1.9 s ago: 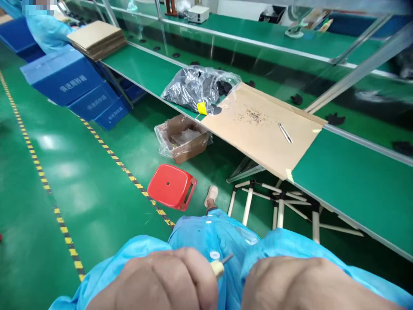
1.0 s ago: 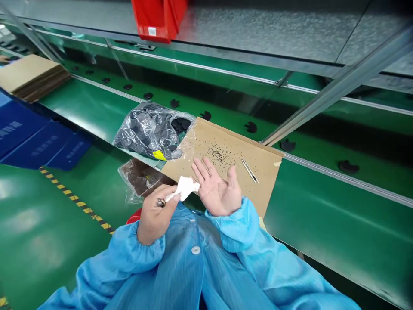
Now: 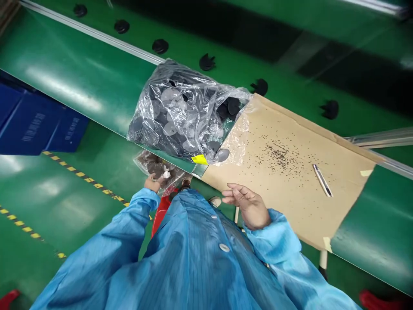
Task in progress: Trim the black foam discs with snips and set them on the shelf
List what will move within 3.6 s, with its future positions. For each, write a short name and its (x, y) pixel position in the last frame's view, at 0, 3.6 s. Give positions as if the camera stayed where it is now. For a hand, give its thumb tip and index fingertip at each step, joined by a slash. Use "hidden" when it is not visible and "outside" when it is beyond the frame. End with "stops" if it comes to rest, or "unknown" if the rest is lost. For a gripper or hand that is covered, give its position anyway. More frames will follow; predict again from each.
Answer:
cream-handled snips: (154, 178) (216, 184)
left hand: (163, 178)/(157, 175) (224, 193)/(219, 186)
right hand: (233, 190)/(227, 187) outside/(247, 301)

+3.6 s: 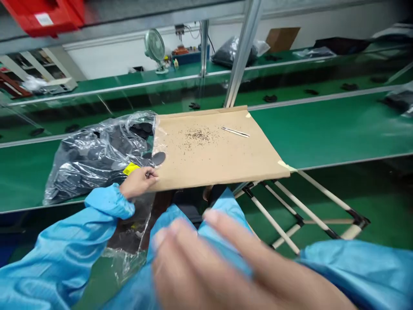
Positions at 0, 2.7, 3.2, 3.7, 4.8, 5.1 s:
cream-handled snips: (149, 175) (214, 140) (214, 139) (218, 138) (214, 157) (218, 143)
flat black oval disc: (158, 158) (158, 158) (158, 158) (158, 158) (159, 143) (166, 139)
black crescent piece with stem: hidden (189, 126) (199, 135) stops
left hand: (162, 178)/(157, 178) (188, 127)/(185, 129) (234, 167)/(266, 145) unknown
right hand: (191, 250)/(171, 223) (220, 141)/(217, 144) (220, 141)/(218, 145) (219, 141)/(220, 143) (220, 158)/(214, 153) (216, 146)/(216, 142)

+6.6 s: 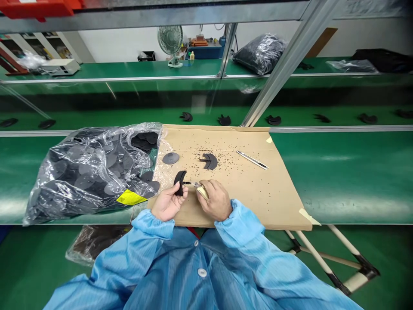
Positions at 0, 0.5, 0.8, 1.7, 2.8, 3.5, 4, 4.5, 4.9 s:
cream-handled snips: (201, 189) (213, 180) (210, 178) (199, 191) (199, 192) (189, 198) (189, 198) (180, 156) (173, 153)
black crescent piece with stem: (180, 181) (176, 182) (176, 182) (180, 185) (179, 187) (177, 190) (179, 191) (176, 194) (157, 190)
left hand: (178, 184)/(181, 183) (177, 186)/(178, 185) (178, 186)/(177, 185) (181, 189)/(180, 189) (180, 182)/(180, 178) (181, 183)/(182, 180) (182, 183)/(183, 181) (173, 192)/(171, 185) (163, 192)/(162, 190)
right hand: (198, 191)/(198, 184) (207, 182)/(210, 184) (202, 188)/(213, 174) (196, 195)/(197, 184) (196, 196)/(194, 187) (191, 202)/(191, 196) (196, 200)/(194, 197) (179, 164)/(178, 158) (174, 159)/(173, 154)

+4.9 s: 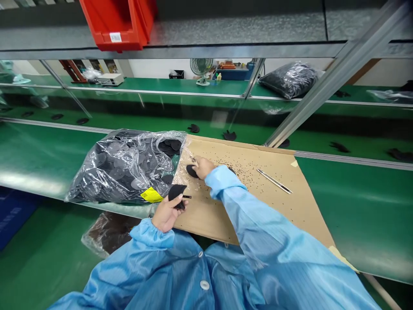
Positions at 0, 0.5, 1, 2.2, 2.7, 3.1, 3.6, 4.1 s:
cream-handled snips: (195, 161) (222, 185) (219, 187) (217, 197) (218, 196) (264, 191) (258, 190) (255, 188)
flat black oval disc: (192, 171) (201, 190) (197, 192) (196, 192) (199, 193) (164, 129) (146, 126) (146, 126)
black crescent piece with stem: (177, 193) (196, 187) (191, 190) (195, 193) (199, 193) (164, 129) (146, 126) (146, 126)
black crescent piece with stem: (194, 128) (194, 128) (194, 128) (194, 128) (194, 128) (194, 128) (194, 128) (219, 110)
left hand: (183, 195)/(181, 194) (205, 191)/(203, 183) (203, 194)/(200, 185) (196, 190)/(197, 188) (202, 189)/(200, 185) (166, 129)/(164, 123) (182, 127)/(177, 122) (194, 124)/(192, 123)
right hand: (195, 168)/(194, 162) (209, 188)/(214, 182) (207, 191)/(210, 184) (205, 198)/(205, 192) (213, 193)/(211, 189) (256, 184)/(260, 181) (249, 185)/(253, 182) (249, 185)/(251, 181)

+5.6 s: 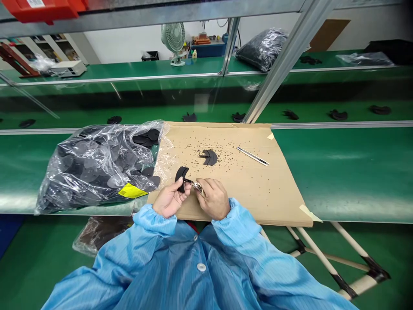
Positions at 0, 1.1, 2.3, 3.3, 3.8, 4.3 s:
cream-handled snips: (197, 186) (204, 184) (186, 190) (150, 135) (159, 151) (173, 177)
black crescent piece with stem: (181, 177) (178, 173) (176, 185) (162, 201) (164, 194) (165, 188)
left hand: (183, 179)/(185, 179) (179, 175)/(176, 175) (179, 177)/(179, 175) (153, 216)/(161, 195) unknown
right hand: (197, 190)/(195, 181) (199, 187)/(197, 183) (192, 190)/(190, 188) (149, 139)/(150, 136) unknown

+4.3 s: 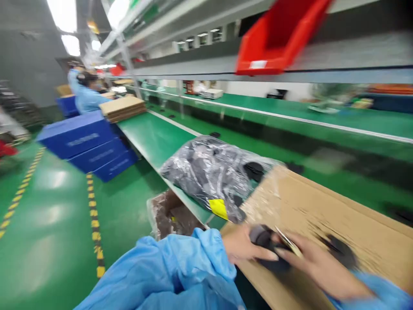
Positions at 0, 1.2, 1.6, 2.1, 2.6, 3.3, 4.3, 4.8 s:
cream-handled snips: (288, 243) (329, 283) (328, 283) (320, 289) (346, 293) (370, 309) (315, 285) (302, 282)
black crescent piece with stem: (261, 239) (271, 248) (269, 245) (268, 248) (273, 220) (248, 143) stops
flat black oval disc: (276, 256) (279, 257) (278, 255) (269, 247) (274, 222) (248, 143) stops
black crescent piece with stem: (294, 169) (294, 169) (294, 169) (294, 169) (294, 169) (287, 164) (275, 246) (276, 253)
left hand: (280, 262)/(273, 241) (302, 273)/(295, 255) (299, 269)/(296, 253) (272, 250)/(281, 252) (289, 227)/(284, 212) (289, 164)/(278, 155) (275, 240)/(276, 230) (279, 248)/(281, 240)
right hand: (271, 240)/(276, 236) (298, 267)/(303, 262) (297, 265)/(306, 267) (302, 272)/(298, 266) (329, 277)/(329, 270) (348, 288)/(350, 283) (309, 278)/(302, 268) (300, 281)/(294, 268)

